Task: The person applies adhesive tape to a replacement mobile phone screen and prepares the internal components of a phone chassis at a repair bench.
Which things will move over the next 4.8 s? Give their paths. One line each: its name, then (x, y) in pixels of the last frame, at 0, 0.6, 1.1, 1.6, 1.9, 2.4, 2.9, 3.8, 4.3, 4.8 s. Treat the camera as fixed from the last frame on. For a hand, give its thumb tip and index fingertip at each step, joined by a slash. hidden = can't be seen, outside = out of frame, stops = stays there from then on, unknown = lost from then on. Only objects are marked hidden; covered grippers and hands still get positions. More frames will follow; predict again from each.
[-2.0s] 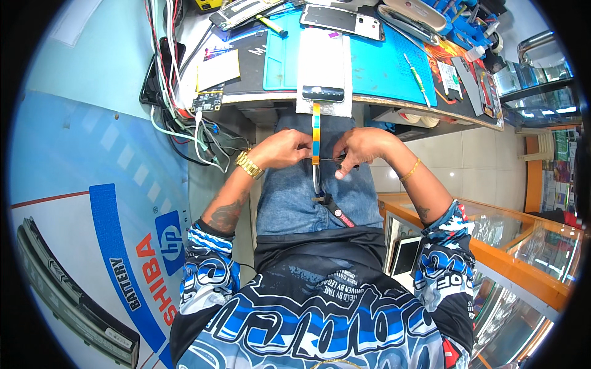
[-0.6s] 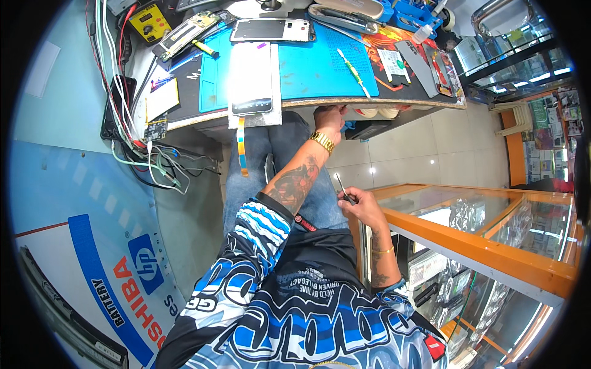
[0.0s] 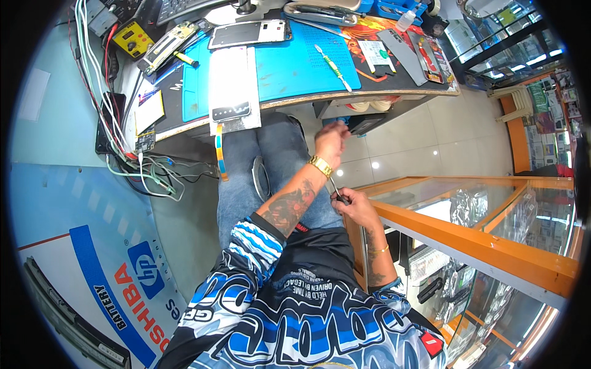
black-handled scissors: (339, 194) (385, 133) (380, 124) (376, 135) (373, 141) (335, 187) (307, 190) (287, 176) (294, 172) (270, 193)
left hand: (342, 121)/(342, 120) (364, 126)/(369, 126) (356, 140)/(355, 124) (235, 183)/(236, 172) (251, 174)/(252, 167) (252, 172)/(252, 170) (256, 171)/(254, 170) (259, 169)/(256, 169) (253, 162)/(256, 164) (217, 146)/(218, 136)
right hand: (336, 201)/(336, 198) (374, 127)/(374, 127) (379, 115)/(378, 116) (387, 99)/(388, 103) (359, 141)/(363, 132) (337, 197)/(325, 182) (302, 209)/(296, 187) (285, 193)/(278, 176) (285, 186)/(281, 170) (268, 196)/(273, 190)

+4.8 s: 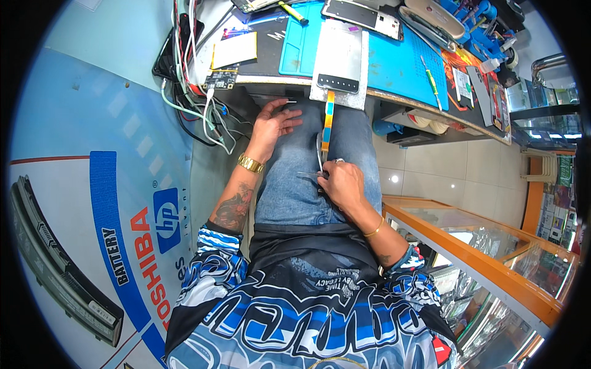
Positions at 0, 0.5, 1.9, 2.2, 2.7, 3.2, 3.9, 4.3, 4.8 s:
black-handled scissors: (317, 174) (371, 158) hidden hidden (369, 151) (406, 70) (410, 74) stops
thin roll of adhesive tape: (319, 153) (351, 138) hidden hidden hidden hidden hidden hidden hidden
small white strip of tape: (290, 101) hidden hidden hidden hidden hidden (300, 72) (289, 72) (321, 78)
metal tweezers: hidden hidden hidden hidden hidden hidden hidden (417, 29) (394, 100)
left hand: (286, 111)/(288, 102) (298, 113)/(302, 103) (296, 143)/(300, 134) (295, 148)/(298, 137) (294, 132)/(297, 126) (297, 152)/(302, 146) (266, 106)/(288, 73) (260, 108)/(279, 74) (285, 100)/(309, 79)
right hand: (322, 178)/(328, 173) (372, 157)/(374, 149) (322, 120)/(324, 109) (305, 125)/(307, 118) (368, 155)/(366, 143) (399, 83)/(409, 74) (420, 38)/(419, 41) (420, 34)/(426, 33) (401, 91)/(389, 78)

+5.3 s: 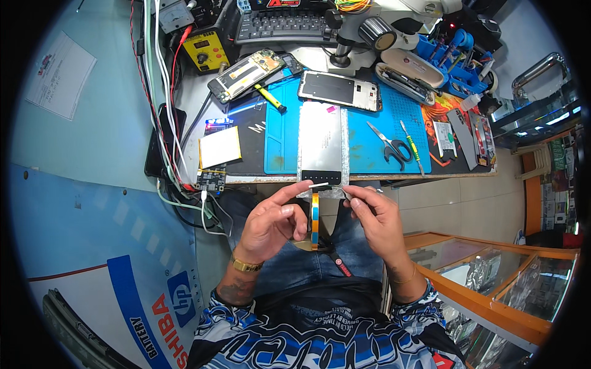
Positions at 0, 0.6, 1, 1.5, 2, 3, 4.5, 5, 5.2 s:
left hand: (286, 207)/(309, 183) (287, 209)/(311, 186) (295, 201)/(293, 175) (316, 203)/(311, 169) (315, 206)/(306, 178) (313, 205)/(309, 186) (302, 190)/(312, 181) (300, 186)/(307, 176) (300, 186)/(308, 176)
right hand: (354, 200)/(345, 190) (352, 198)/(343, 186) (357, 196)/(349, 186) (356, 196)/(347, 186) (356, 197)/(347, 186) (357, 198)/(348, 185) (343, 199)/(333, 184) (340, 197)/(327, 184) (336, 194)/(319, 183)

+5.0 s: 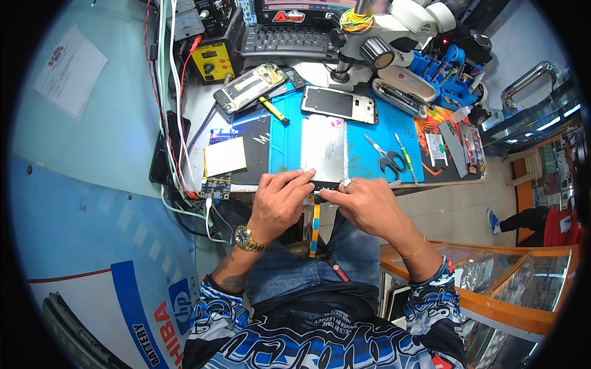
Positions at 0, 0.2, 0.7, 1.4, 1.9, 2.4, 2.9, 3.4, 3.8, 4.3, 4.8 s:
metal tweezers: hidden hidden hidden (350, 187) (342, 197) stops
right hand: (340, 206)/(328, 193) (336, 203)/(320, 192) (350, 202)/(336, 193) (356, 196)/(348, 180) (348, 202)/(341, 190) (347, 201)/(341, 191) (350, 205)/(341, 194) (351, 205)/(339, 192) (349, 203)/(340, 193) (352, 202)/(342, 192) (355, 204)/(342, 193)

